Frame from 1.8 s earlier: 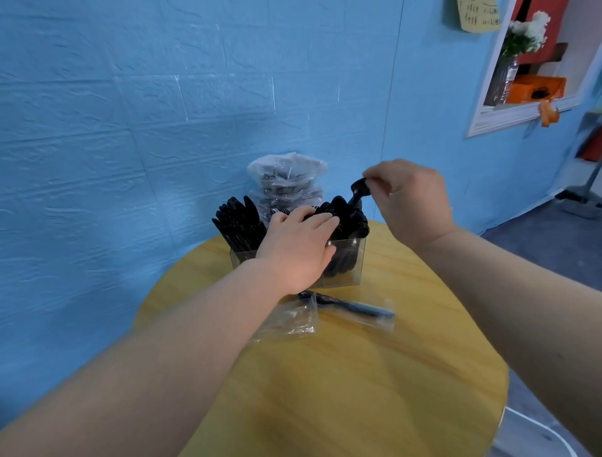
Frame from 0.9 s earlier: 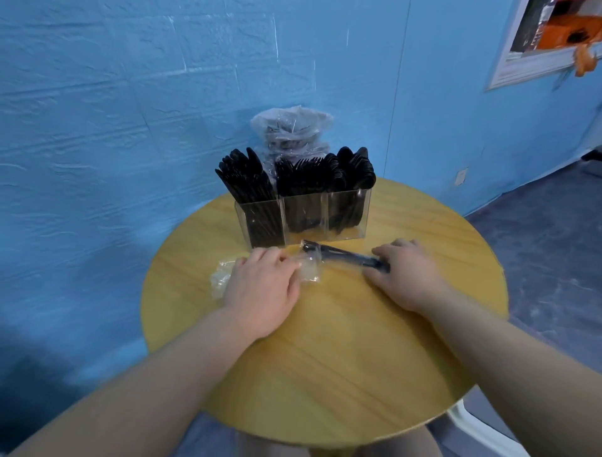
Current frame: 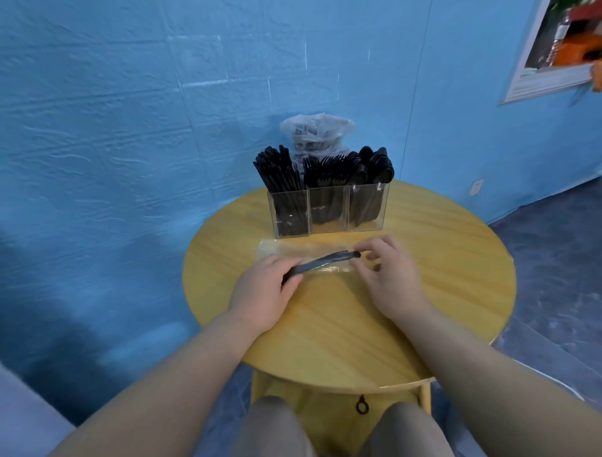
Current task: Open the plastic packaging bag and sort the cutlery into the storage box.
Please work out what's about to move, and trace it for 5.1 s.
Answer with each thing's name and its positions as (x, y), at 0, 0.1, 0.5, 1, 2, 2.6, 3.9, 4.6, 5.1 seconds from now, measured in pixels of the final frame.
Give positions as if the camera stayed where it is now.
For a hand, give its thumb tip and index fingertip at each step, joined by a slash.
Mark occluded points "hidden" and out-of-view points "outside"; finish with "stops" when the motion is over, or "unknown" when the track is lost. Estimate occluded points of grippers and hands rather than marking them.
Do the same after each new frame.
clear plastic cutlery wrapper: (320, 262) (320, 259) (324, 263) (325, 266) (294, 259) (302, 255) stops
black plastic knife: hidden hidden hidden hidden (348, 248) (385, 232) (325, 231) (281, 133) hidden
black plastic fork: hidden hidden hidden hidden hidden hidden (324, 260) (342, 186) (338, 189)
black plastic spoon: hidden hidden hidden hidden hidden hidden (348, 248) (352, 187) (349, 191)
left hand: (303, 271)/(305, 252) (302, 269)/(304, 251) (306, 272)/(305, 249) (299, 271)/(308, 250) (253, 258)/(254, 241) (306, 278)/(310, 258) (304, 193)/(319, 187) (275, 101)/(277, 89) (326, 138)/(338, 134)
right hand: (353, 255)/(354, 248) (382, 245)/(381, 241) (371, 244)/(364, 246) (366, 252)/(353, 244) (390, 242)/(390, 240) (429, 232)/(429, 232) (323, 208)/(316, 204) (368, 153)/(361, 153) (358, 154)/(351, 160)

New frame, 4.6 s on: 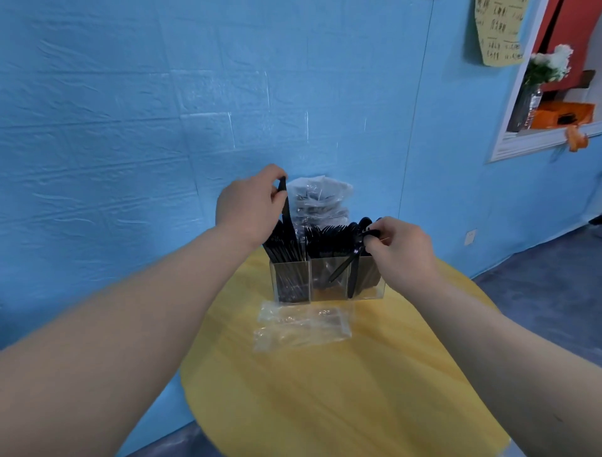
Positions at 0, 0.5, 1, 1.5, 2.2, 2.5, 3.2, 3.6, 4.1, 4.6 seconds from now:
black plastic fork: (344, 265) (340, 266) (332, 186) hidden hidden hidden hidden hidden hidden hidden
black plastic spoon: (355, 267) (351, 268) (381, 243) (397, 192) hidden hidden hidden hidden hidden hidden
clear plastic cutlery wrapper: hidden hidden hidden hidden hidden hidden (322, 183) (323, 160) (351, 153) (365, 320)
clear plastic cutlery wrapper: hidden hidden hidden hidden hidden hidden hidden (323, 167) (348, 164) (367, 337)
left hand: (281, 186)/(283, 173) (329, 218)/(339, 211) (328, 145)/(335, 142) (327, 227)/(328, 237) (291, 187)/(300, 180) (300, 194)/(307, 190) (296, 201)/(309, 197) (300, 176)/(301, 162) (321, 181)/(326, 153) (336, 344)/(339, 310)
right hand: (370, 234)/(363, 235) (359, 233)/(353, 238) (404, 205)/(392, 209) (422, 162)/(416, 159) (355, 180)/(355, 179) (323, 181)/(314, 164) (331, 176)/(326, 178) (340, 155)/(335, 157) (380, 152)/(372, 147) (411, 335)/(407, 331)

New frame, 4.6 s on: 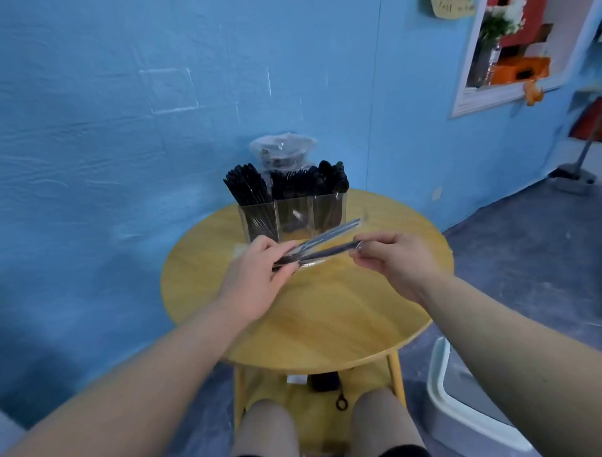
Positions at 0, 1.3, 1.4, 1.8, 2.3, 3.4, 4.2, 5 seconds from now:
clear plastic cutlery wrapper: (320, 239) (309, 254) (300, 263) (302, 278) (302, 282) (295, 280) (287, 288) (287, 288)
clear plastic cutlery wrapper: (322, 253) (306, 277) stops
black plastic knife: hidden hidden hidden hidden hidden hidden (361, 230) (322, 243)
left hand: (296, 260)/(298, 235) (289, 266)/(298, 246) (276, 276)/(280, 255) (283, 288)/(277, 259) (280, 293)/(287, 270) (247, 272)/(258, 261) (284, 299)/(296, 291) (297, 212)/(305, 214)
right hand: (359, 249)/(354, 245) (354, 246)/(350, 239) (368, 253)/(354, 246) (333, 267)/(324, 267) (330, 267)/(322, 270) (339, 264)/(337, 265) (402, 220)/(405, 226) (308, 218)/(298, 209)

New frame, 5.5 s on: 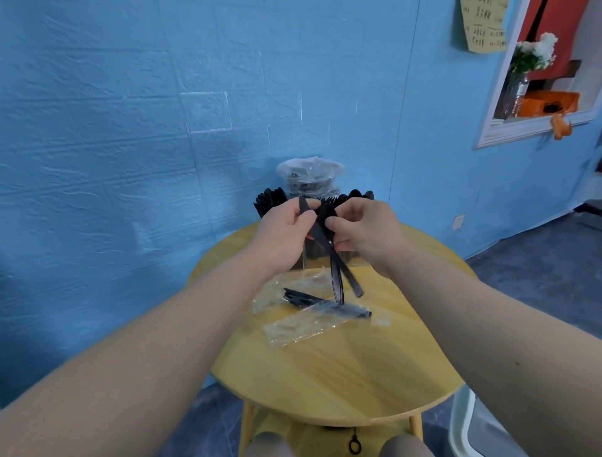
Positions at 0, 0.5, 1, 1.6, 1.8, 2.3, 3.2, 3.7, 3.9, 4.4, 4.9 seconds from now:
clear plastic cutlery wrapper: (327, 304) (327, 304) (327, 304) (327, 304) (327, 304) (327, 304) (327, 304) (327, 304) (327, 304) (327, 302) (339, 289)
black plastic knife: (330, 249) (265, 155) hidden hidden hidden hidden hidden hidden hidden hidden hidden
black plastic fork: (335, 269) (335, 242) (341, 242) (313, 161) (317, 184) hidden hidden hidden hidden hidden hidden
black plastic spoon: (339, 269) (345, 236) (348, 236) (365, 226) (361, 220) (370, 177) (359, 197) hidden hidden hidden hidden
left hand: (310, 208)/(322, 201) (257, 124)/(265, 121) (282, 189)/(291, 187) (306, 128)/(310, 130) (316, 160)/(317, 167) (329, 204)/(316, 204) (347, 215)/(351, 197) (331, 238)/(332, 225) (328, 290)/(320, 287) (318, 321)/(319, 311) (309, 295)/(293, 260)
right hand: (327, 220)/(331, 222) (351, 202)/(347, 202) (349, 206)/(340, 206) (376, 191)/(373, 184) (383, 186)/(380, 187) (387, 148)/(383, 143) (365, 191)/(361, 190) (377, 228)/(367, 216) (371, 276)/(362, 270) (360, 303)/(361, 302) (383, 292)/(374, 289)

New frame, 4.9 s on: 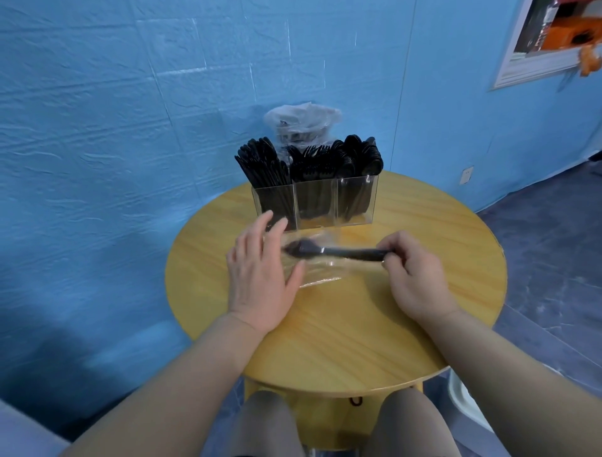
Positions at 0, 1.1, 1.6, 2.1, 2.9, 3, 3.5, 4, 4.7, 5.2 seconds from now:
clear plastic cutlery wrapper: (336, 252) (328, 269) (324, 257) (321, 256) (312, 263) stops
black plastic knife: hidden hidden hidden hidden (399, 230) (401, 223) (312, 214) (318, 229) (251, 90) hidden
black plastic fork: hidden hidden hidden hidden hidden hidden hidden (317, 254) (327, 191) (324, 177)
black plastic spoon: hidden hidden hidden hidden hidden hidden hidden (348, 238) (350, 208) (341, 193)
left hand: (302, 260)/(282, 221) (297, 284)/(313, 263) (279, 261)/(281, 238) (274, 259)/(284, 243) (296, 272)/(302, 261) (298, 272)/(304, 264) (287, 200)/(292, 209) (304, 199)/(313, 170) (236, 52)/(236, 33) (272, 142)/(280, 140)
right hand: (387, 253)/(376, 250) (361, 249)/(351, 242) (377, 242)/(370, 238) (375, 240)/(369, 237) (461, 222)/(450, 212) (465, 217)/(456, 208) (367, 230)/(366, 222) (316, 205)/(304, 202) (355, 167)/(350, 164) (346, 160)/(343, 159)

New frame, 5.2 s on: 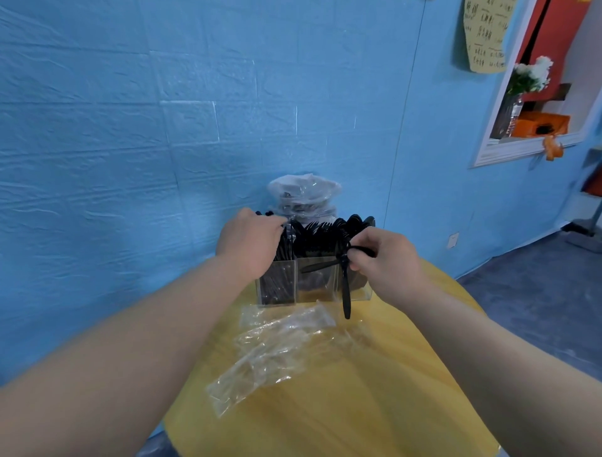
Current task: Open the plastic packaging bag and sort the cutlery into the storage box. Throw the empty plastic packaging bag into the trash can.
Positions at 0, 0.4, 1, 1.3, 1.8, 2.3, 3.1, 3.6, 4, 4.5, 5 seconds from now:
clear plastic cutlery wrapper: (315, 351) (315, 351) (315, 351) (315, 351) (315, 351) (315, 351) (315, 351) (306, 347) (304, 346) (289, 358) (299, 367)
black plastic fork: (329, 263) (348, 241) (316, 198) hidden hidden hidden hidden hidden hidden hidden hidden
black plastic spoon: (345, 281) (337, 280) (366, 262) (385, 270) (400, 194) (365, 226) hidden hidden hidden hidden hidden
left hand: (279, 221)/(285, 217) (335, 237)/(345, 232) (311, 162)/(317, 167) (320, 207)/(318, 214) (354, 247)/(354, 209) (353, 248)/(355, 217) (264, 318)/(259, 307) (294, 354)/(270, 307) (293, 361)/(279, 336) (283, 357)/(290, 331) (299, 349)/(301, 340)
right hand: (351, 248)/(349, 249) (341, 243)/(335, 243) (388, 231)/(380, 230) (405, 233)/(396, 234) (432, 162)/(426, 159) (372, 217)/(367, 217) (357, 323)/(350, 296) (349, 352)/(340, 330) (346, 357)/(342, 300) (313, 352)/(300, 321) (346, 359)/(337, 339)

